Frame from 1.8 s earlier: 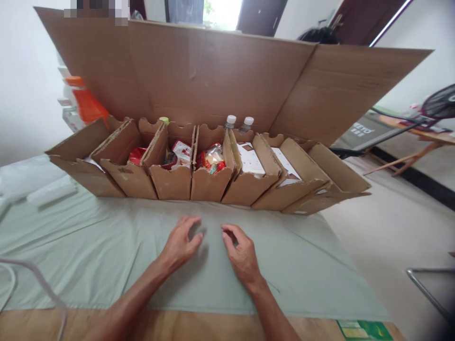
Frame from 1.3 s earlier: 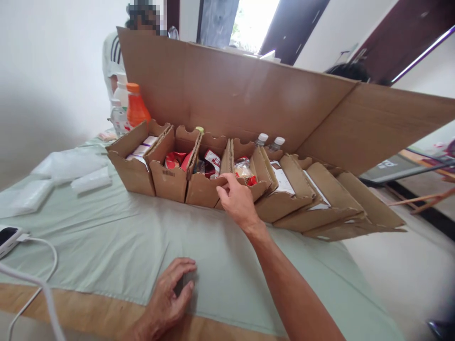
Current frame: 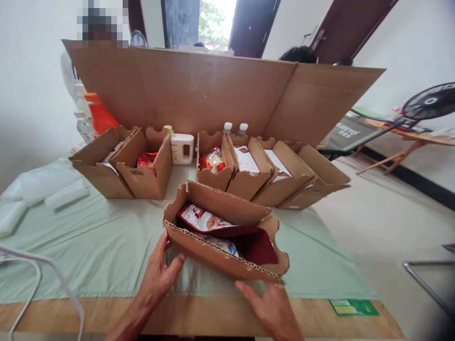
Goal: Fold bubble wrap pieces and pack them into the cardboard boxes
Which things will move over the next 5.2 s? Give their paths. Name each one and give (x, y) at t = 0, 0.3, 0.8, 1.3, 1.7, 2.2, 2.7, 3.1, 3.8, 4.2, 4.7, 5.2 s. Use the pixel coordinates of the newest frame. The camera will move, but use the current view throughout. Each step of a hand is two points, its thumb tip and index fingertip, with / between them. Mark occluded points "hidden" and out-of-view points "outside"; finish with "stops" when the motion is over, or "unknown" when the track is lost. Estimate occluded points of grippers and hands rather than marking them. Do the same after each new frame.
cardboard box with maroon and white pouches: (222, 233) (240, 211) (237, 205) (237, 202) stops
short bubble wrap strip: (66, 195) (66, 195) (66, 195) (66, 195) (66, 195) (66, 195) (85, 228) (166, 270) (165, 261) (168, 258) (197, 267) (195, 266)
left hand: (182, 250)/(175, 227) (200, 239)/(191, 214) (202, 236)/(196, 217) (197, 238)/(189, 217) (146, 241)/(143, 225) (64, 204)/(52, 192) (63, 229)/(80, 230) (149, 274)/(156, 269) (137, 266)/(132, 249) (145, 256)/(142, 239) (157, 265)/(155, 243) (176, 269)/(183, 261)

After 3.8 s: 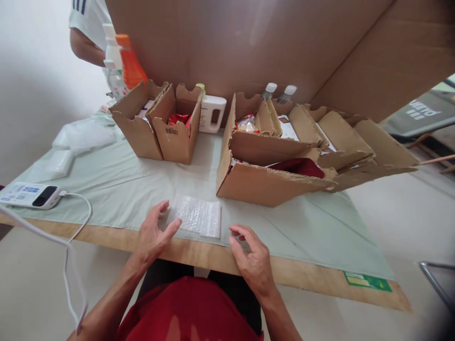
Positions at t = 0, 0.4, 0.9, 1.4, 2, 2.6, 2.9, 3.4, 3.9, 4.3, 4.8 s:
short bubble wrap strip: (198, 216) (197, 216) (224, 226) (221, 225) (223, 228) (207, 221) (203, 214) (198, 211) (198, 215) (196, 213) (194, 228)
left hand: (173, 216)/(167, 203) (176, 211)/(173, 197) (188, 219)/(186, 202) (204, 225)/(209, 220) (191, 225)/(188, 227) (191, 202)/(193, 185) (194, 258)/(207, 237) (191, 230)/(193, 215) (189, 241)/(194, 231) (186, 223)/(188, 213) (194, 231)/(193, 223)
right hand: (231, 237)/(227, 229) (208, 222)/(207, 216) (259, 234)/(262, 224) (228, 233)/(223, 219) (250, 224)/(249, 223) (219, 248)/(217, 225) (217, 243)/(210, 239) (219, 241)/(208, 233) (210, 233)/(201, 233) (205, 233)/(199, 226) (206, 232)/(201, 228)

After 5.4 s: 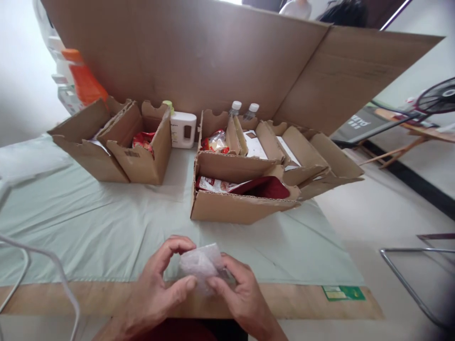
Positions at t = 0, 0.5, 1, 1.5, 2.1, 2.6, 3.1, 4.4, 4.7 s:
cardboard box with maroon and white pouches: (240, 191) (241, 193) (239, 197) (236, 194) (235, 191) (190, 178) (166, 214) (176, 175) (183, 152)
short bubble wrap strip: (201, 266) (315, 225) (263, 214) (235, 207) (191, 139) stops
left hand: (190, 268)/(191, 250) (203, 211)/(214, 209) (199, 220)/(213, 217) (202, 216)/(205, 199) (213, 205)/(200, 179) (135, 219)/(126, 185) (135, 270)/(112, 235) (193, 242)/(176, 213) (196, 201)/(187, 179)
right hand: (210, 275)/(207, 276) (312, 234)/(308, 221) unknown

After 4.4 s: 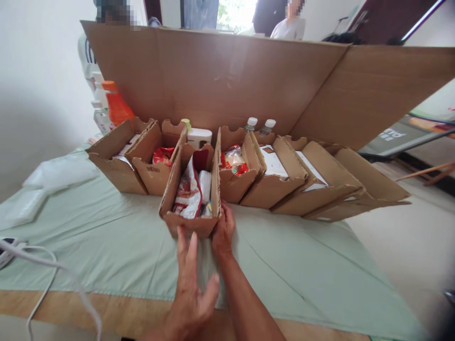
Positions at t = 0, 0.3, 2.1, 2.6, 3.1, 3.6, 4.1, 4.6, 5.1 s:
cardboard box with maroon and white pouches: (193, 191) (199, 168) (197, 151) stops
cardboard box with red snack bags: (161, 161) (161, 161) (212, 242) (230, 212) stops
long bubble wrap strip: (26, 207) (26, 207) (26, 207) (26, 207) (26, 207) (35, 195) (147, 263) (157, 262) (184, 273)
left hand: (210, 265)/(193, 233) (212, 219)/(203, 195) (172, 266)/(166, 247) (180, 251)/(171, 229) (88, 225)/(71, 209) (39, 193)/(25, 191) (161, 325)/(176, 292) (139, 277)/(144, 261) (128, 268)/(127, 251)

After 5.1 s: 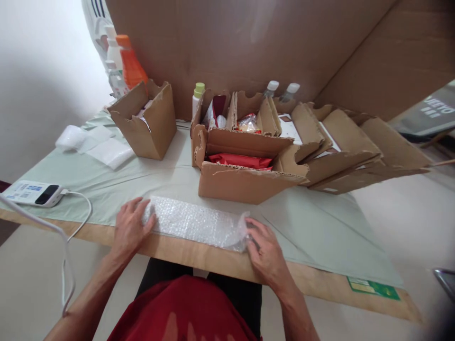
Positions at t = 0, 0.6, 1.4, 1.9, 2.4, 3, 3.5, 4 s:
long bubble wrap strip: (197, 224) (200, 228) (174, 219) (175, 215) (169, 215) (172, 205) (170, 205) (168, 208)
left hand: (152, 214)/(150, 203) (155, 214)/(153, 215) (169, 181)/(164, 163) unknown
right hand: (252, 240)/(241, 235) (248, 228)/(248, 228) (186, 275)/(182, 258) (189, 274)/(182, 242) (186, 242)/(184, 222) (186, 229)/(186, 212) (180, 239)/(173, 239) (179, 243)/(171, 234)

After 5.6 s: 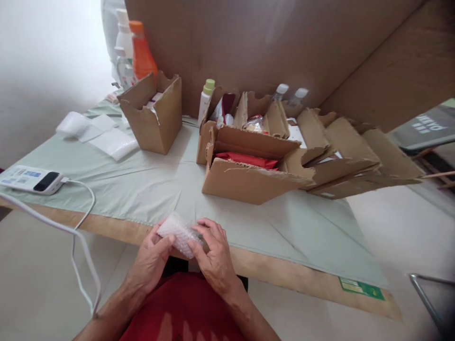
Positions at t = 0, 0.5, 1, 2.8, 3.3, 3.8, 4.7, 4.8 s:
cardboard box with red snack bags: (252, 169) (252, 169) (256, 172) (276, 196) (153, 170) (163, 158) (165, 147) (173, 142)
long bubble wrap strip: (181, 236) (248, 236) (285, 164) (165, 177) stops
left hand: (178, 232)/(175, 217) (219, 198)/(210, 163) (219, 192)/(230, 187) (223, 207)/(215, 193) (144, 206)/(134, 195) unknown
right hand: (191, 241)/(191, 227) (269, 241)/(263, 232) (299, 156)/(295, 156) (289, 217)/(294, 221) (188, 172)/(198, 147) (188, 170)/(190, 145) (193, 163)/(189, 145) (199, 166)/(196, 154)

